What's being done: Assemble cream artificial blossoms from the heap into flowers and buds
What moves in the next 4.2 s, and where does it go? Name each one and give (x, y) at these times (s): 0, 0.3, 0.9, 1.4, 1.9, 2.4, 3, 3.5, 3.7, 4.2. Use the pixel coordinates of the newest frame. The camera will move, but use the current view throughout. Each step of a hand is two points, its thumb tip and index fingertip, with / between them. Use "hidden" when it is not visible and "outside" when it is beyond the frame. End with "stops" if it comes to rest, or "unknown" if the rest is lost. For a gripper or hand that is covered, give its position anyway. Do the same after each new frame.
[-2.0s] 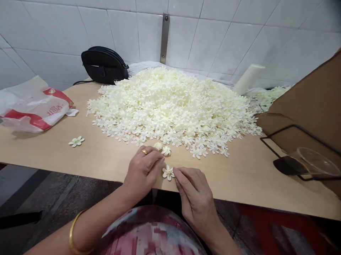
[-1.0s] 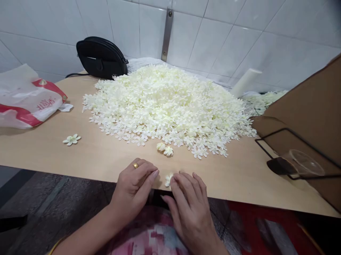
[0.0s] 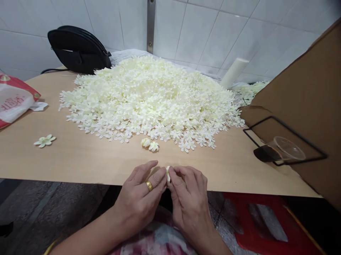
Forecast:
cream blossom shaped into a bud: (168, 175) (168, 174) (169, 187) (172, 200) (173, 185) (168, 167) (175, 164) (176, 173) (176, 154) (171, 155)
left hand: (160, 188)/(171, 180) (156, 190)/(170, 179) (164, 189)/(175, 184) (173, 200)/(170, 200) (170, 190)/(169, 200) (170, 167)/(174, 164) (177, 167)/(177, 174) (178, 173)/(172, 179) (174, 165)/(173, 172) (176, 158)/(172, 159)
right hand: (175, 185)/(168, 172) (175, 187)/(170, 171) (174, 197)/(164, 181) (176, 203)/(167, 203) (176, 187)/(169, 191) (170, 173)/(164, 167) (180, 171)/(175, 163) (180, 175)/(177, 176) (180, 162)/(175, 165) (174, 171)/(175, 150)

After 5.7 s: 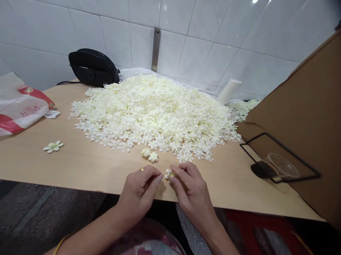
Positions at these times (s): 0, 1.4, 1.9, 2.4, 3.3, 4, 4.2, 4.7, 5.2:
cream blossom shaped into a bud: (169, 174) (168, 182) (163, 181) (167, 190) (169, 165) (167, 174) (170, 175) (174, 173) (174, 170)
left hand: (161, 178)/(163, 183) (166, 182)/(165, 195) (161, 181)/(159, 192) (168, 192)/(178, 198) (169, 169)/(172, 170) (162, 183)/(167, 159) (163, 185)/(173, 160) (164, 183)/(167, 163) (159, 178)/(170, 175)
right hand: (176, 178)/(169, 169) (171, 177)/(170, 175) (170, 193)/(163, 178) (165, 196)/(169, 208) (172, 170)/(167, 176) (167, 178)/(167, 179) (168, 180)/(167, 170) (176, 174)/(171, 182) (174, 172)/(170, 167)

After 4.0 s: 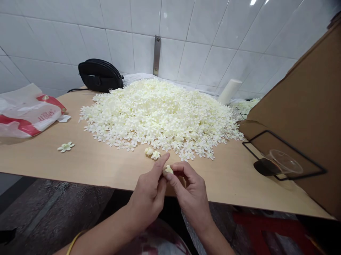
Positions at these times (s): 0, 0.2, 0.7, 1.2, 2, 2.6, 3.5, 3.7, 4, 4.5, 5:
cream blossom shaped into a bud: (168, 170) (171, 170) (175, 169) (175, 166) (181, 165) (189, 166) (200, 166) (200, 166) (193, 162) (174, 173) (172, 169)
left hand: (163, 178)/(168, 155) (165, 179)/(173, 154) (165, 178)/(168, 159) (161, 174)/(171, 171) (168, 178)/(185, 167) (175, 178)/(190, 167) (176, 178)/(186, 173) (182, 180)/(191, 173) (169, 177)/(179, 168) (157, 185)/(166, 179) (169, 191)/(182, 177)
right hand: (168, 173)/(169, 174) (169, 174)/(168, 166) (176, 169)/(172, 178) (175, 168)/(172, 164) (183, 167)/(180, 171) (193, 175)/(192, 159) (212, 179)/(206, 163) (203, 185)/(196, 169) (202, 181)/(195, 167) (179, 174)/(175, 174) (195, 183)/(184, 168)

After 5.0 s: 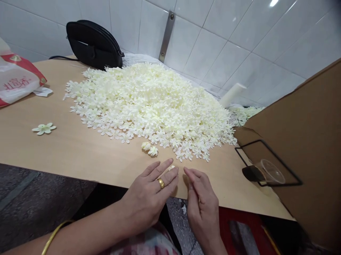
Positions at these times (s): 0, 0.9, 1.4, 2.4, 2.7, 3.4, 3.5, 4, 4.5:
cream blossom shaped into a bud: (171, 169) (166, 167) (173, 169) (173, 173) (180, 180) (182, 185) (179, 183) (169, 183) (166, 180)
left hand: (166, 192)/(181, 179) (157, 186)/(169, 181) (160, 191)/(177, 174) (159, 185)/(171, 181) (163, 189)/(178, 182) (166, 186)/(179, 182) (171, 187)/(181, 184) (174, 177)/(173, 186) (168, 183)/(171, 180)
right hand: (192, 186)/(183, 170) (173, 190)/(166, 172) (180, 180)/(176, 166) (174, 195)/(171, 174) (187, 201)/(190, 177) (183, 193)/(182, 182) (182, 192)/(181, 181) (172, 188)/(169, 182) (170, 177)/(168, 186)

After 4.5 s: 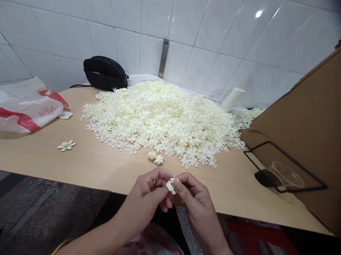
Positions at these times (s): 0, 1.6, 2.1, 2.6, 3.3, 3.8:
cream blossom shaped into a bud: (172, 186) (173, 178) (173, 166) (173, 157) (173, 157) hidden
flat cream flower with green center: (67, 145) (67, 145) (67, 145) (76, 149) (169, 169) (158, 175)
left hand: (174, 188)/(176, 186) (160, 171)/(159, 185) (58, 149)/(57, 141) (79, 150)/(75, 152) (174, 170)/(174, 166) (158, 165)/(167, 167)

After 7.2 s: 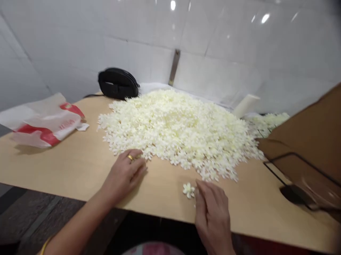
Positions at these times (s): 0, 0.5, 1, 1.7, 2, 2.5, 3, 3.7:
flat cream flower with green center: (189, 190) (191, 190) (193, 190) (200, 195) (200, 189) (197, 188) (196, 185) (198, 189)
left hand: (144, 168)/(146, 166) (145, 171)/(151, 166) (177, 197)/(184, 194) (189, 211)/(201, 205) (194, 212)/(207, 201) (195, 211)/(205, 196) (194, 205)/(201, 194) (197, 186)/(202, 191)
right hand: (199, 196)/(195, 185) (194, 195)/(189, 191) (193, 194)/(190, 187) (210, 191)/(202, 190) (214, 219)/(202, 194) (208, 220)/(200, 191) (209, 213)/(198, 191) (208, 198)/(197, 182)

